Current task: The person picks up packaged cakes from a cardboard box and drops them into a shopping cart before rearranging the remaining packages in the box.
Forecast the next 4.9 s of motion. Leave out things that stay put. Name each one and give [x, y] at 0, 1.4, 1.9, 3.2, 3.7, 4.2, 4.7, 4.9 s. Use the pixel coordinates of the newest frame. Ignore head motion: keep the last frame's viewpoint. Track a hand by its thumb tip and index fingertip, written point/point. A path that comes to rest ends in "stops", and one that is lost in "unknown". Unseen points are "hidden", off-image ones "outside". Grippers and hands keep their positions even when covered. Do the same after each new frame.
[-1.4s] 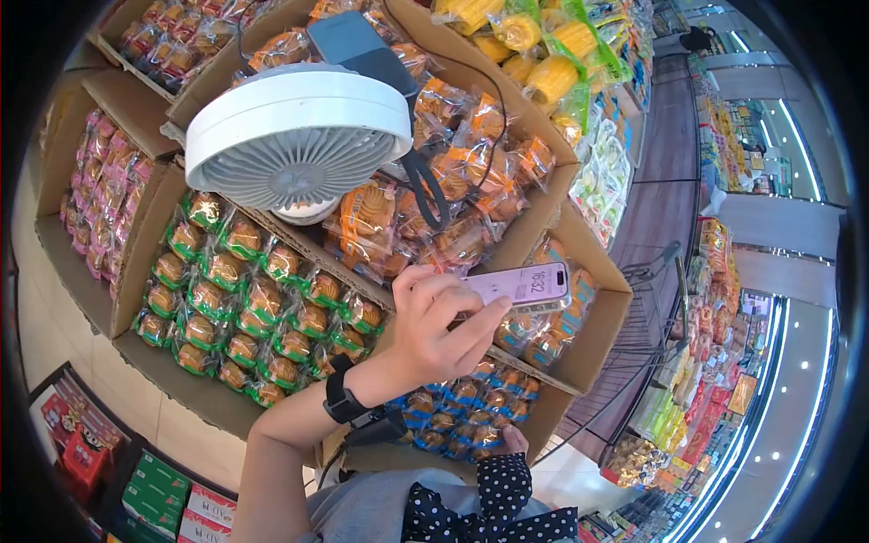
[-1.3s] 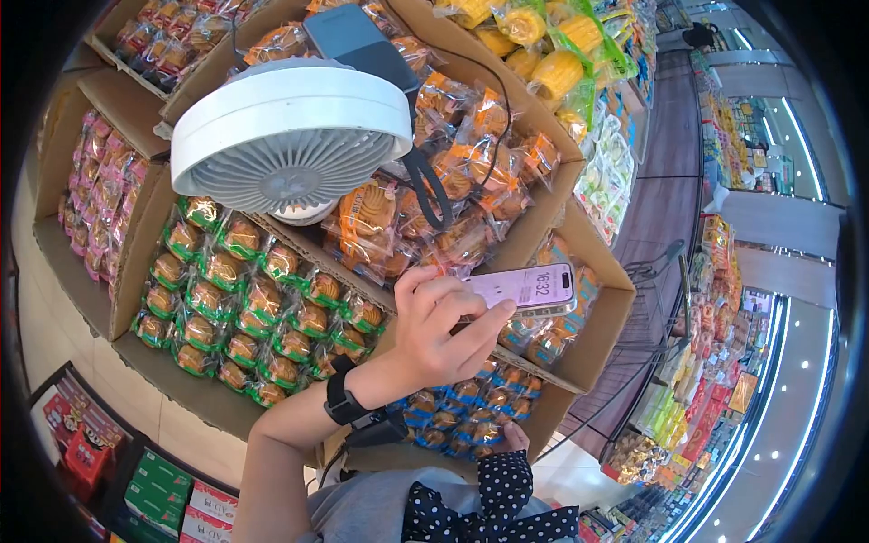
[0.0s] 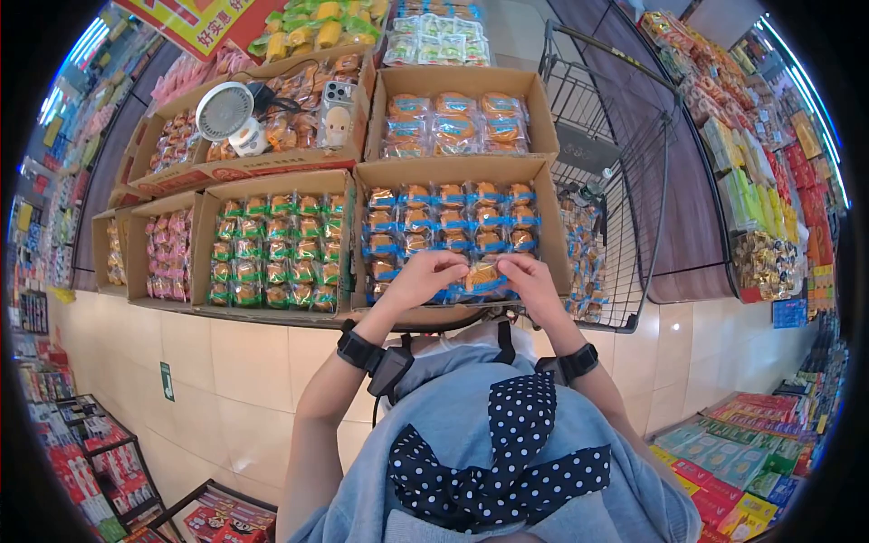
cake in clear and blue wrapper: [482, 277] [448, 242] hidden hidden hidden hidden hidden hidden
cake in clear and blue wrapper: hidden hidden hidden [543, 293] [613, 273] [603, 301] [502, 210] [480, 203]
left hand: [466, 271]/[467, 270] [417, 255]/[419, 230] [548, 231]/[545, 223] [542, 299]/[535, 290] [616, 263]/[610, 267] [605, 291]/[598, 289] [475, 206]/[480, 201] [452, 203]/[457, 202]
right hand: [503, 265]/[494, 264] [458, 258]/[458, 242] [635, 257]/[632, 252] [544, 299]/[543, 298] [609, 282]/[609, 271] [606, 313]/[600, 290] [538, 243]/[539, 211] [504, 231]/[517, 182]

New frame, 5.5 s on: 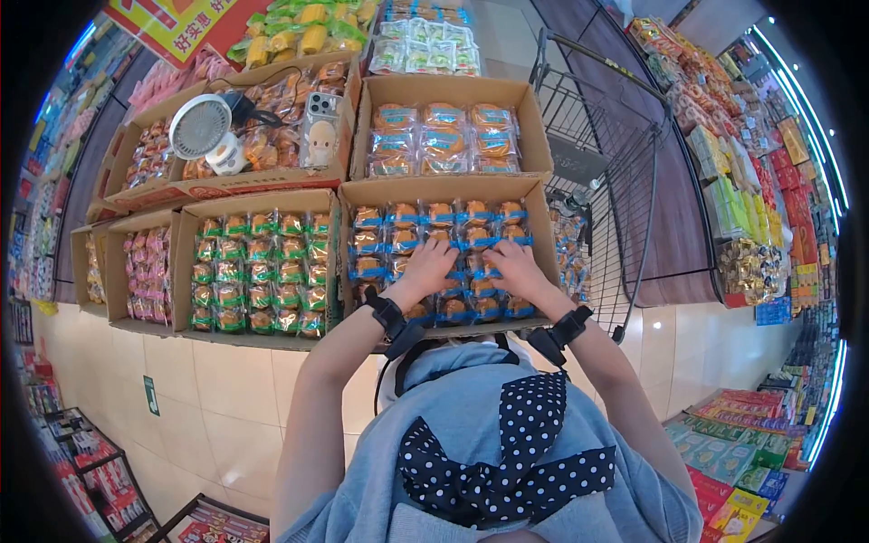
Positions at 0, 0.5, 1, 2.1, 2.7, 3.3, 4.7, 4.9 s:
cake in clear and blue wrapper: hidden hidden hidden hidden hidden [559, 302] [572, 299] [538, 290]
left hand: [450, 283]/[456, 252] [443, 278]/[449, 252] [447, 282]/[456, 243] [501, 233]/[495, 226] [616, 262]/[612, 257] [552, 304]/[547, 303] [572, 288]/[558, 296] [533, 280]/[522, 287]
right hand: [496, 282]/[487, 256] [486, 272]/[474, 249] [480, 281]/[471, 241] [628, 286]/[631, 269] [610, 296]/[611, 289] [568, 300]/[565, 295] [590, 331]/[580, 322] [563, 318]/[554, 297]

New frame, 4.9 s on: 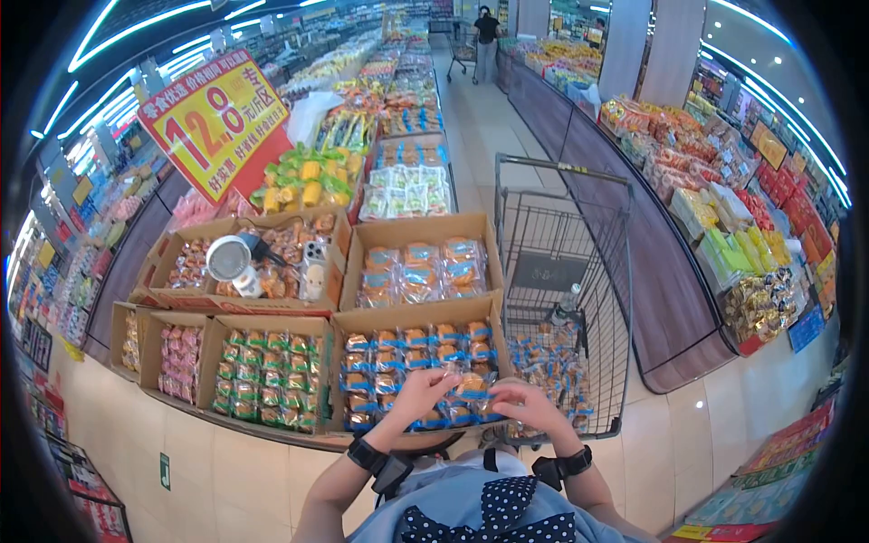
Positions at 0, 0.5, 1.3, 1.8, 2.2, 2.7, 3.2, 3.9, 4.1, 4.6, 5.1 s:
cake in clear and blue wrapper: [470, 387] [454, 371] hidden hidden hidden hidden hidden hidden hidden hidden hidden
left hand: [459, 378]/[457, 386] [445, 363]/[443, 358] [443, 386]/[449, 364] [440, 387]/[444, 359] [466, 395]/[472, 377] [476, 377]/[482, 359] [490, 372]/[494, 347] [556, 300]/[555, 283] [596, 324]/[596, 315] [553, 411]/[549, 413] [544, 403]/[540, 404]
right hand: [496, 409]/[490, 393] [464, 392]/[465, 364] [482, 385]/[475, 371] [486, 378]/[480, 367] [538, 387]/[534, 376] [567, 408]/[566, 399] [588, 403]/[586, 399] [594, 398]/[590, 394] [586, 405]/[583, 400] [563, 424]/[563, 417] [564, 429]/[564, 431]

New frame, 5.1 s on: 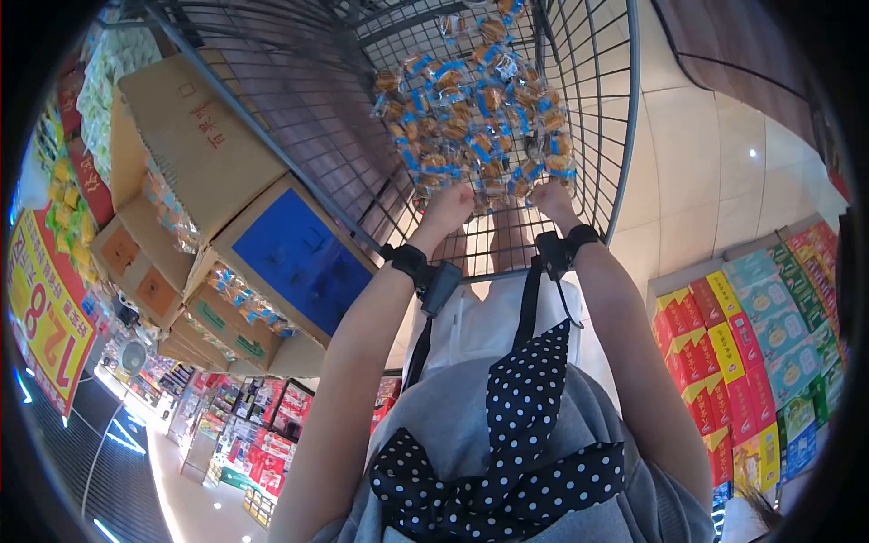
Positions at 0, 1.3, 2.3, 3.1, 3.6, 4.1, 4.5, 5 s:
cake in clear and blue wrapper: [462, 194] [284, 406] [263, 333] [259, 340] hidden hidden hidden hidden
left hand: [471, 200]/[468, 196] [265, 407]/[267, 390] [274, 353]/[277, 345] [278, 350]/[275, 342] [295, 412]/[294, 397] [476, 219]/[470, 197] [449, 223]/[446, 218] [451, 229]/[449, 230]
right hand: [533, 200]/[535, 199] [290, 413]/[287, 401] [265, 321]/[268, 319] [258, 354]/[259, 341] [385, 370]/[379, 351] [551, 236]/[550, 218] [490, 224]/[486, 215] [494, 226]/[490, 219]

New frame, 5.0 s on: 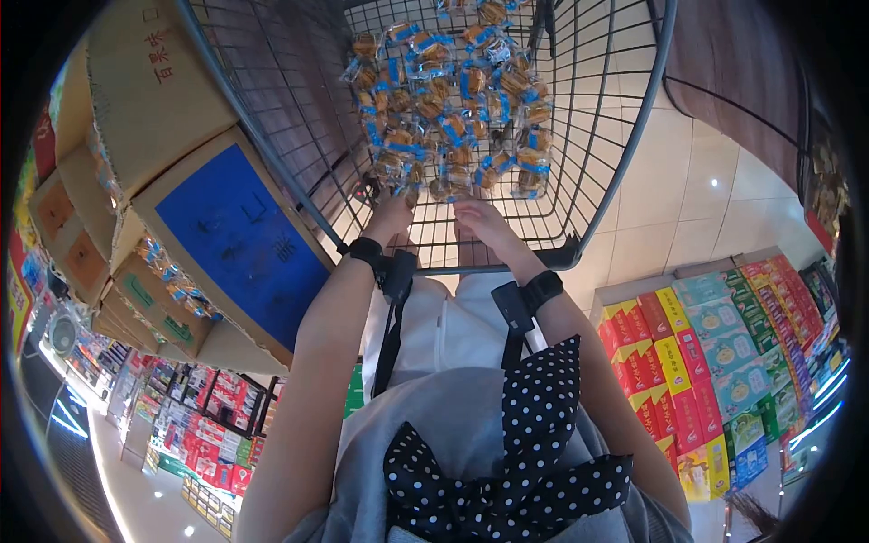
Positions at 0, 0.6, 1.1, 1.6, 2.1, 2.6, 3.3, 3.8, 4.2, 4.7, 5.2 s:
cake in clear and blue wrapper: [405, 195] [456, 188] [458, 274] [248, 399] [207, 371] [211, 314] [200, 312] [206, 305] [204, 310] [210, 299] [208, 297]
left hand: [407, 214]/[404, 216] [454, 218]/[448, 215] [398, 337]/[395, 306] [217, 409]/[222, 399] [186, 382]/[183, 370] [196, 335]/[194, 325] [188, 297]/[173, 287] [187, 291]/[178, 281] [190, 290]/[179, 279] [196, 303]/[178, 281] [206, 306]/[173, 283]
right hand: [459, 215]/[454, 208] [466, 195]/[455, 202] [494, 286]/[475, 233] [260, 422]/[236, 400] [204, 395]/[194, 369] [205, 318]/[204, 299] [201, 329]/[192, 313] [212, 325]/[198, 310] [212, 333]/[200, 317] [213, 316]/[203, 301] [212, 314]/[193, 299]

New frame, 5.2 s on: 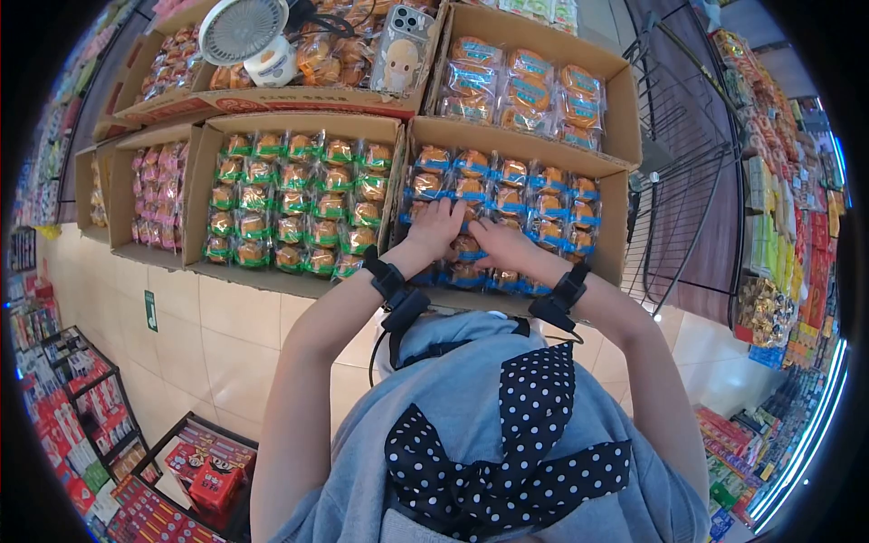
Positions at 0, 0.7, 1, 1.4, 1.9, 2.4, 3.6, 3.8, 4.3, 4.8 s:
cake in clear and blue wrapper: hidden hidden hidden hidden hidden [584, 289] [629, 272] [585, 252] [510, 267] [509, 266]
left hand: [449, 255]/[461, 206] [450, 245]/[452, 223] [500, 258]/[502, 247] [623, 275]/[627, 268] [619, 272]/[615, 266] [588, 288]/[582, 287] [636, 303]/[629, 263] [551, 287]/[544, 255] [491, 269]/[489, 266] [494, 294]/[499, 284]
right hand: [477, 263]/[478, 234] [540, 240]/[540, 226] [594, 266]/[595, 253] [675, 300]/[679, 290] [635, 296]/[636, 289] [585, 298]/[584, 293] [636, 293]/[641, 261] [597, 275]/[607, 245] [520, 258]/[515, 255] [522, 271]/[525, 257]

